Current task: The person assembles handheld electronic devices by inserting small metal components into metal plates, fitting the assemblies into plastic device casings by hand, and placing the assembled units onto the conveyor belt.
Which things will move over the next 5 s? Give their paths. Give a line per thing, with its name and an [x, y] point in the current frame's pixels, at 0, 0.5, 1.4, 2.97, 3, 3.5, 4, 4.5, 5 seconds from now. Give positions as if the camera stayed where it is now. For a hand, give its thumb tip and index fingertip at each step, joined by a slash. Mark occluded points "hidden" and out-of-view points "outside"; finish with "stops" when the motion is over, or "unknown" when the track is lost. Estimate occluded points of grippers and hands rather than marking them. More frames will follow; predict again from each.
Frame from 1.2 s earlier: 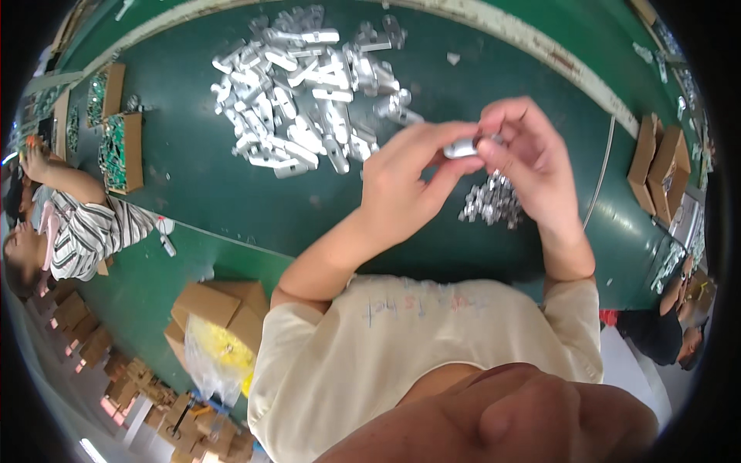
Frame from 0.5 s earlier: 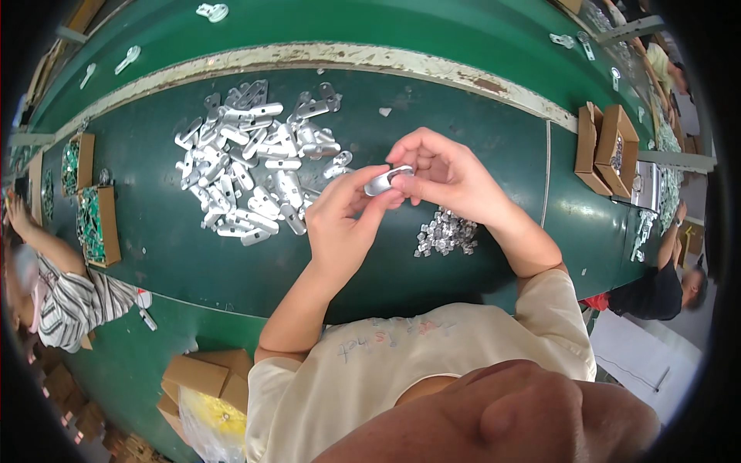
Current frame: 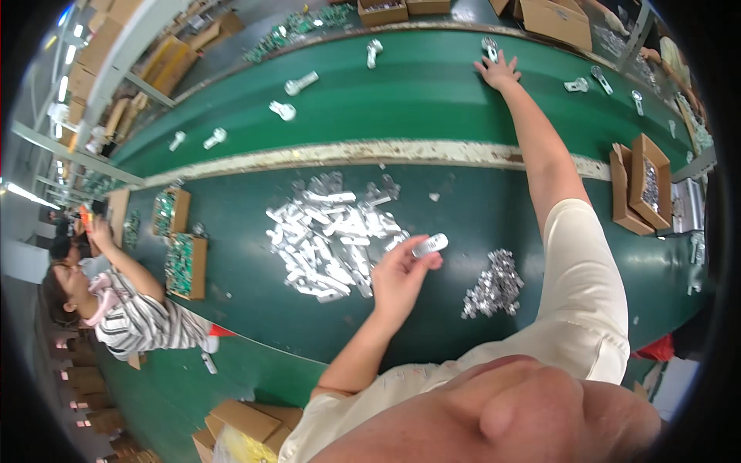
oblong silver metal plate: [430, 245] [430, 246] [447, 261] hidden hidden hidden hidden hidden hidden
pale plastic device casing: [490, 49] [492, 103] [482, 246] hidden hidden hidden hidden hidden hidden
oblong silver metal plate: hidden hidden hidden hidden hidden [397, 269] [439, 257] [469, 257] [460, 253]
left hand: [429, 256]/[423, 238] [431, 255]/[426, 238] [458, 270]/[453, 244] [367, 241]/[362, 235] [374, 250]/[366, 243] [401, 273]/[393, 262] [426, 254]/[432, 246] [462, 265]/[456, 252] [457, 265]/[453, 252]
right hand: [470, 65]/[480, 56] [488, 98]/[486, 83] [497, 256]/[490, 227] unknown

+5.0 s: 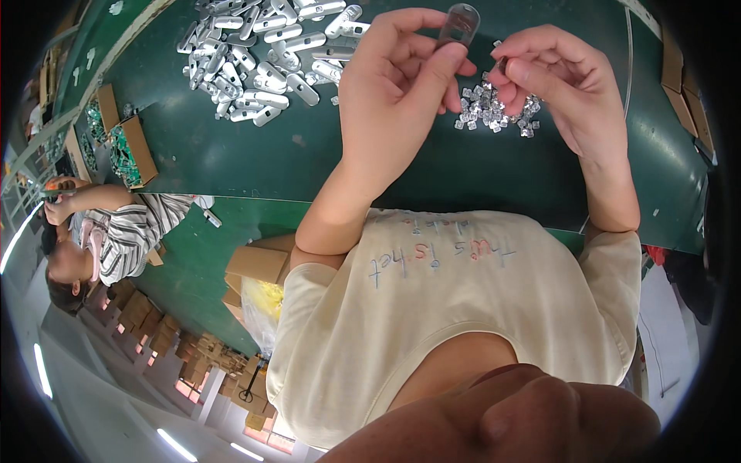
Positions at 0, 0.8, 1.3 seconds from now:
oblong silver metal plate: [456, 31] [500, 65] [399, 11]
left hand: [453, 50]/[443, 29] [496, 85]/[497, 46] [409, 28]/outside
right hand: [517, 68]/[496, 54] [515, 59]/[506, 37] unknown

